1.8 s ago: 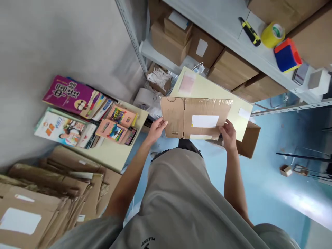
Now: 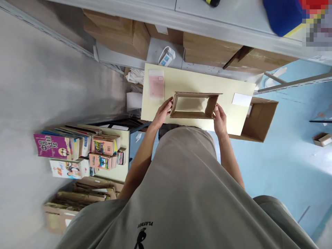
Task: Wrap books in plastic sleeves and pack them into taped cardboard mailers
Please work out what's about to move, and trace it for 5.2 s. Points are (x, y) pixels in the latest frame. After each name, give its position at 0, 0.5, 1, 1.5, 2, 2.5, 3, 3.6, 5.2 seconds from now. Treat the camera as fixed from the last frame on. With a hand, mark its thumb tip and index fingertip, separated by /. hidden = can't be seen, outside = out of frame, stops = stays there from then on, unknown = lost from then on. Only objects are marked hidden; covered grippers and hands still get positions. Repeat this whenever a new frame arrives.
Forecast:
small brown cardboard mailer box: (194, 106) (196, 108) (192, 107) (192, 109) (193, 109) (194, 108) (192, 109) (187, 104) (187, 104)
blue and orange tape dispenser: (290, 14) (290, 14) (290, 14) (290, 14) (290, 14) (290, 14) (290, 14) (290, 14) (188, 114)
left hand: (171, 102)/(174, 99) (180, 105)/(177, 101) (173, 111)/(173, 108) (177, 110)/(175, 96) (177, 107)/(178, 102) (180, 104)/(176, 102) (178, 104)/(174, 103) (180, 91)/(178, 84) (168, 111)/(174, 107)
right hand: (214, 106)/(210, 101) (213, 108)/(211, 108) (212, 114)/(210, 112) (209, 111)/(215, 101) (210, 112)/(209, 109) (209, 109)/(209, 108) (208, 108)/(207, 108) (222, 99)/(220, 95) (185, 125)/(190, 116)

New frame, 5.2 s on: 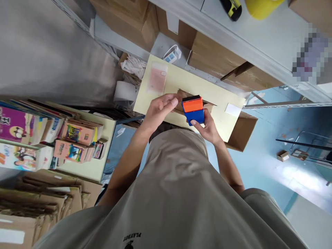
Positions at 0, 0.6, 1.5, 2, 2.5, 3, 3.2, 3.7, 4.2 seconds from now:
small brown cardboard mailer box: (182, 101) (182, 101) (182, 101) (183, 103) (181, 100) (188, 101) (190, 106) (188, 109) (183, 107)
blue and orange tape dispenser: (193, 110) (192, 119) (190, 101) (190, 98) (191, 101) (195, 106) (204, 108) (203, 113) (198, 111)
left hand: (180, 101)/(181, 100) (185, 105)/(179, 110) (175, 96)/(172, 104) (176, 101)/(172, 99) (187, 115)/(179, 91) (190, 110)/(190, 97) (187, 113)/(186, 102) (182, 107)/(180, 104) (175, 99)/(175, 100)
right hand: (190, 120)/(192, 114) (191, 127)/(199, 123) (186, 101)/(204, 108) (185, 99)/(204, 106) (186, 102)/(204, 108) (189, 108)/(204, 110) (198, 110)/(212, 112) (198, 114)/(209, 117) (195, 111)/(202, 115)

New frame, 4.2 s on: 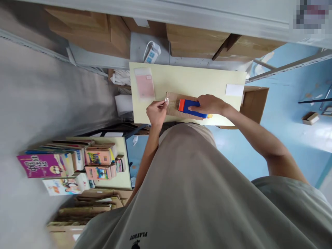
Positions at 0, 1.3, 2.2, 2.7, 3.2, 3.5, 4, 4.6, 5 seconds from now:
small brown cardboard mailer box: (177, 106) (179, 106) (187, 110) (187, 110) (182, 103) (183, 102) (185, 94) (186, 92) (185, 96)
blue and orange tape dispenser: (192, 108) (209, 113) (267, 5) outside outside stops
left hand: (166, 101)/(167, 102) (161, 100)/(161, 103) (262, 42)/(280, 20) (210, 71)/(218, 54) (171, 104)/(164, 99) (169, 99)/(165, 103) (167, 113)/(169, 108) (159, 92)/(165, 92) (166, 98)/(163, 100)
right hand: (189, 109)/(198, 111) (208, 115)/(214, 115) (260, 38)/(268, 30) (275, 2)/outside (191, 111)/(192, 107) (194, 106)/(196, 109) (202, 112)/(199, 109) (213, 92)/(204, 95) (203, 96)/(201, 101)

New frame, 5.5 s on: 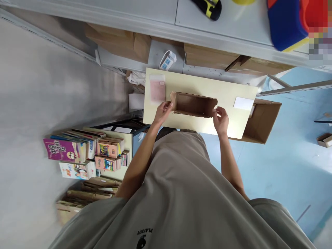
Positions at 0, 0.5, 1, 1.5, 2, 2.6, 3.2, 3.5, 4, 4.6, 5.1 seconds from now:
pink book in plastic sleeve: (158, 89) (156, 88) (152, 85) (161, 94) (201, 107) (196, 111) (188, 109) stops
left hand: (172, 102)/(171, 104) (157, 98)/(154, 96) (152, 93)/(152, 96) (153, 100)/(154, 99) (187, 104)/(190, 103) (188, 108)/(194, 107) (168, 105)/(169, 106) (171, 107)/(173, 106) (174, 106)/(174, 107) stops
right hand: (214, 108)/(214, 107) (154, 103)/(157, 98) (153, 94)/(154, 92) (156, 105)/(166, 102) (204, 112)/(209, 104) (207, 110)/(201, 109) (213, 111)/(217, 106) (211, 113)/(214, 109) (210, 114)/(212, 110) (207, 113)/(210, 108) (208, 97)/(209, 96)

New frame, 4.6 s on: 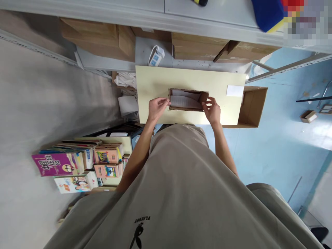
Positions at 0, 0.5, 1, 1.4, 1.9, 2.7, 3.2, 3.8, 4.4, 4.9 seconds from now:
small brown cardboard mailer box: (187, 100) (187, 98) (187, 99) (187, 100) (185, 103) (187, 105) (187, 103) (188, 104) (176, 101) (176, 101)
blue and orange tape dispenser: (275, 12) (275, 12) (275, 12) (275, 12) (275, 12) (275, 12) (275, 12) (275, 12) outside (187, 94)
left hand: (169, 100)/(169, 102) (170, 101)/(170, 103) (173, 102)/(173, 103) (180, 110)/(177, 104) (177, 102)/(169, 88) (172, 103)/(173, 101) (170, 99)/(173, 100) (176, 92)/(175, 92) (235, 47)/(234, 48) (181, 108)/(180, 107)
right hand: (203, 102)/(205, 98) (202, 87)/(203, 86) (201, 88)/(202, 88) (198, 94)/(199, 90) (195, 111)/(197, 101) (200, 109)/(197, 107) (201, 102)/(198, 103) (207, 96)/(204, 98) (253, 6)/(260, 6) (183, 105)/(184, 102)

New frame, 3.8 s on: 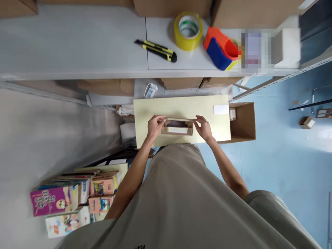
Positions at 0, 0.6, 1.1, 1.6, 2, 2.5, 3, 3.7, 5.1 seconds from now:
small brown cardboard mailer box: (177, 127) (166, 126) (166, 126) (166, 126) (166, 126) (166, 126) (166, 126) (169, 125) (178, 122)
blue and orange tape dispenser: (222, 49) (220, 46) (169, 121) (152, 138) (141, 144) (138, 148) (151, 147) (155, 131) (160, 132)
left hand: (166, 117)/(166, 117) (197, 86)/(199, 85) (168, 133)/(168, 131) (150, 135)/(151, 126) (139, 149)/(142, 139) (131, 150)/(139, 146) (151, 139)/(154, 141) (163, 121)/(160, 125) (176, 137)/(175, 119)
right hand: (193, 118)/(192, 120) (211, 56)/(217, 54) (169, 130)/(173, 126) (161, 147)/(169, 137) (161, 151)/(165, 138) (162, 154)/(162, 142) (157, 151)/(172, 148) (160, 131)/(175, 134) (162, 134)/(177, 131)

